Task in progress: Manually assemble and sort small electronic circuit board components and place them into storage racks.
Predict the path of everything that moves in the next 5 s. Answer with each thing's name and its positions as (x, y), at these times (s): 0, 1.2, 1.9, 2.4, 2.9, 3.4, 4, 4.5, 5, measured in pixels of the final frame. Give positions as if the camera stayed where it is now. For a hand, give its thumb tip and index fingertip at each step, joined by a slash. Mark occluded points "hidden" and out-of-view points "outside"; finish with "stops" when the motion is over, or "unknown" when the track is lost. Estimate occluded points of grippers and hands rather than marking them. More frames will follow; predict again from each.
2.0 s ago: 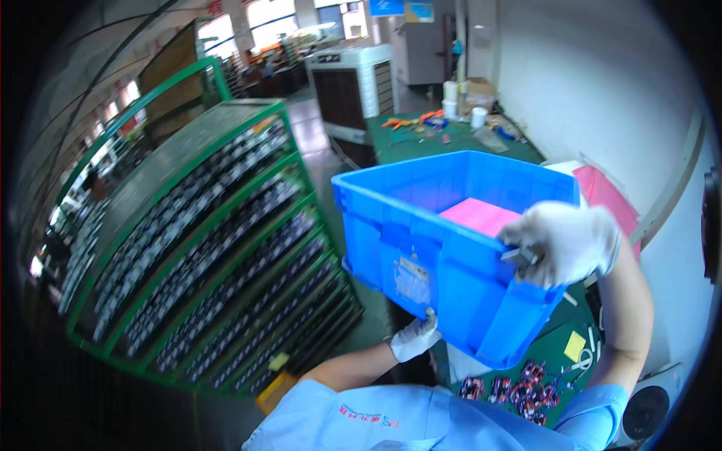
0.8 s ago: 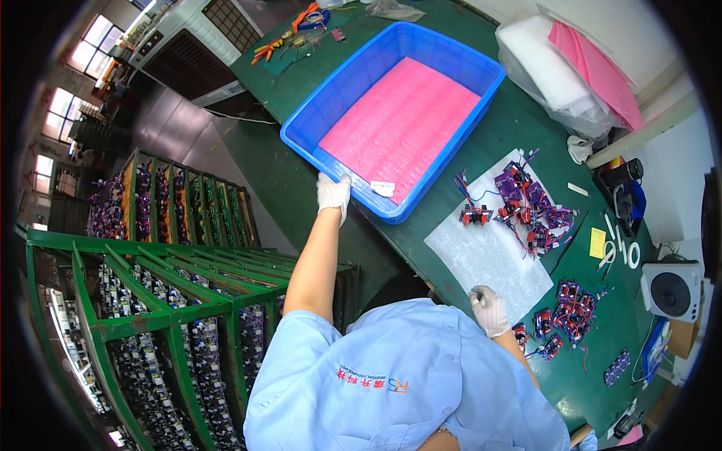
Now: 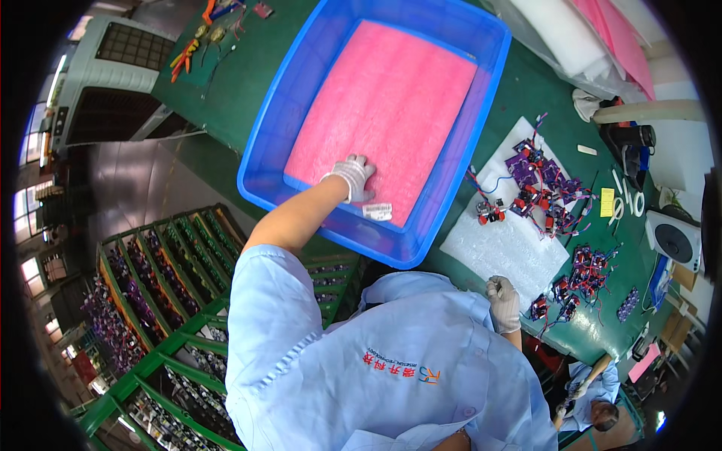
small white barcode label: (377, 211) (381, 219) (385, 226) stops
purple circuit board with wires: (490, 211) (490, 211) (469, 225) (458, 234) (536, 319) (562, 359) (573, 346) (566, 342) (552, 337)
left hand: (372, 193)/(372, 166) (376, 214)/(366, 207) (443, 257)/(442, 253) (444, 265)/(437, 259) (543, 318)/(554, 268) (561, 331)/(568, 308) (573, 338)/(583, 311) (573, 323)/(585, 315) (553, 291)/(570, 314)
right hand: (491, 284)/(493, 281) (495, 277)/(497, 273) (475, 214)/(480, 214) (461, 225)/(468, 222) (571, 301)/(558, 301) (603, 364)/(591, 357) (605, 349)/(599, 337) (591, 343)/(596, 327) (573, 355)/(590, 344)

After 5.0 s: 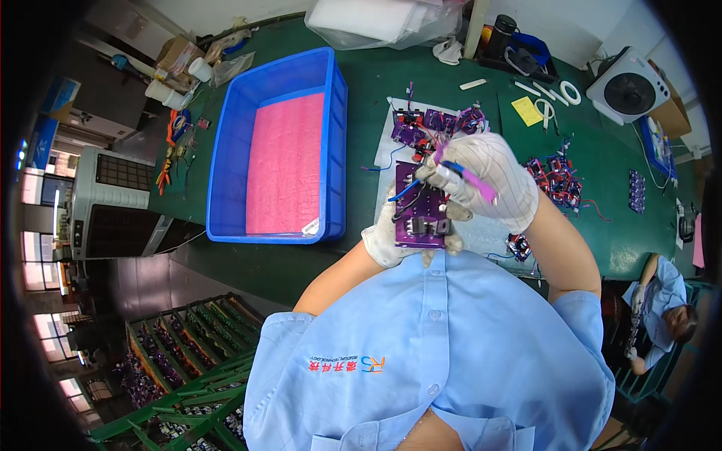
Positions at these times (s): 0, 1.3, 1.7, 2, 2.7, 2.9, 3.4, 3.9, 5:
purple circuit board with wires: (421, 205) (448, 190) (453, 225) (437, 248) (450, 186) (470, 209) (479, 198) (491, 213) (436, 200)
left hand: (396, 170)/(449, 182) (413, 167)/(442, 176) (426, 167)/(456, 194) (446, 206)/(463, 215) (420, 155)/(447, 158) (405, 142)/(436, 152) (475, 211)/(461, 205) (467, 245)/(476, 149) (420, 179)/(441, 171)
right hand: (433, 194)/(432, 166) (512, 178)/(492, 158) (492, 176)/(481, 174) (451, 183)/(445, 172) (437, 213)/(463, 158) (484, 206)/(456, 186) (491, 197)/(466, 184) (528, 205)/(463, 189) (449, 211)/(459, 175)

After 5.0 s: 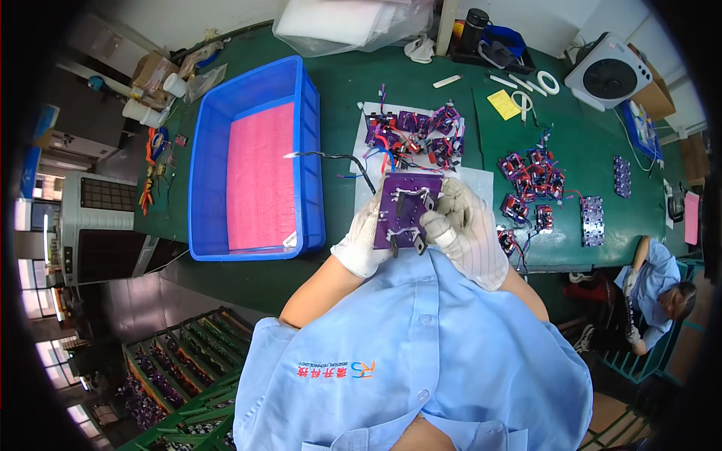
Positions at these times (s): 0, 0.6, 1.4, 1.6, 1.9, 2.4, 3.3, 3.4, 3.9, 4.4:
purple circuit board with wires: (407, 211) (433, 217) (430, 224) (425, 218) (435, 189) (430, 192) (424, 198) (419, 202) (355, 202) (265, 180)
flat white stick tool: hidden hidden hidden hidden hidden hidden (438, 260) (435, 261) (380, 254) (336, 217)
left hand: (390, 190)/(412, 180) (401, 246)/(396, 252) (392, 213)/(399, 199) (384, 197)/(388, 200) (416, 215)/(398, 163) (405, 205)/(390, 168) (350, 188)/(397, 175) (340, 191)/(392, 178) (285, 204)/(295, 167) (270, 190)/(260, 194)
right hand: (418, 225)/(429, 184) (433, 217)/(452, 195) (461, 204)/(458, 194) (459, 197)/(454, 185) (437, 237)/(446, 182) (460, 212)/(451, 181) (481, 204)/(447, 187) (473, 201)/(443, 188) (382, 210)/(374, 183) (314, 192)/(315, 186)

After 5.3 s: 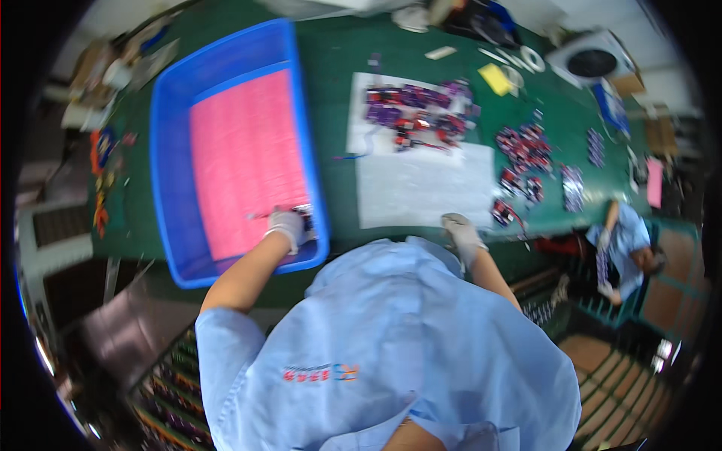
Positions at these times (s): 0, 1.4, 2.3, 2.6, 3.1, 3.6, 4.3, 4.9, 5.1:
purple circuit board with wires: (301, 223) hidden hidden hidden (326, 238) stops
purple circuit board with wires: hidden (459, 164) (540, 217) (527, 218) (513, 217) (510, 221) (513, 232) (467, 222) (458, 222)
purple circuit board with wires: hidden (437, 177) (414, 221) stops
flat white stick tool: hidden hidden (508, 258) (503, 257) (512, 261) (521, 265) hidden hidden hidden
left hand: (313, 233)/(297, 224) (448, 158)/(433, 163) (551, 210)/(544, 202) (524, 216)/(521, 212) (490, 204)/(495, 193) (490, 256)/(484, 223) (506, 239)/(487, 217) (466, 193)/(465, 184) (472, 198)/(470, 182)
right hand: (448, 219)/(445, 219) (506, 214)/(496, 216) (543, 189)/(508, 181) (539, 186)/(501, 179) (498, 242)/(517, 227) (548, 198)/(490, 178) (530, 227)/(490, 179) (490, 223)/(489, 183) (468, 207)/(463, 187)

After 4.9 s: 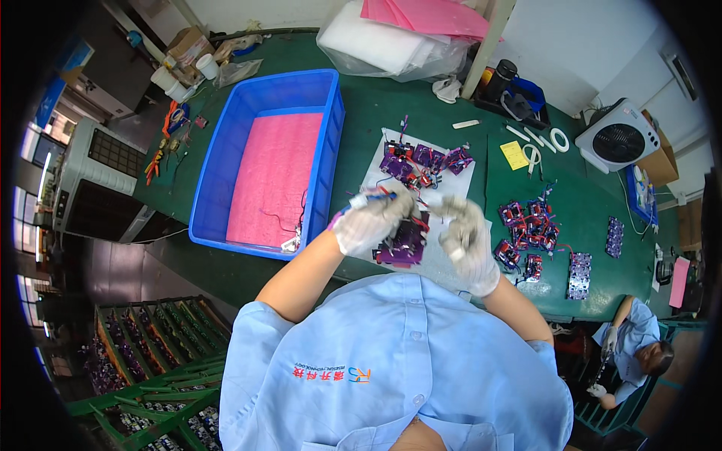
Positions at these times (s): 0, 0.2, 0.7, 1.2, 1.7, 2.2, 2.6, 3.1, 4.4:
purple circuit board with wires: (403, 240) (401, 243) (409, 239) (421, 214) (436, 244) (432, 260) (405, 227) (452, 246) (468, 247)
flat white stick tool: hidden hidden (438, 270) (460, 261) (463, 263) hidden hidden hidden hidden
left hand: (403, 212)/(408, 207) (417, 224)/(417, 210) (352, 196)/(356, 210) (351, 184)/(366, 201) (417, 214)/(451, 226) (438, 241)/(438, 228) (404, 201)/(413, 213) (401, 198)/(412, 212) (437, 305)/(451, 218)
right hand: (424, 245)/(424, 206) (413, 232)/(412, 214) (455, 221)/(453, 211) (482, 222)/(483, 213) (519, 241)/(500, 247) (440, 206)/(446, 201) (428, 210)/(446, 181) (471, 234)/(449, 211) (514, 248)/(473, 194)

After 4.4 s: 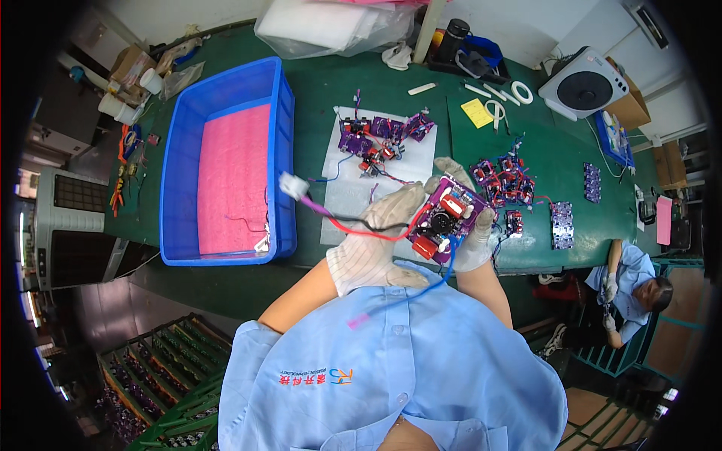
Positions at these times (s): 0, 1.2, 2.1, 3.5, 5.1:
purple circuit board with wires: (444, 220) (422, 229) (415, 207) (385, 212) (234, 210)
flat white stick tool: hidden hidden hidden (421, 263) (293, 269)
left hand: (422, 285)/(421, 191) (381, 226)/(388, 200) (411, 232)/(386, 182) (306, 198)/(352, 188) (203, 196)/(238, 176)
right hand: (495, 217)/(441, 163) (457, 209)/(447, 179) (436, 236)/(438, 197) (456, 211)/(408, 199) (287, 231)/(286, 214)

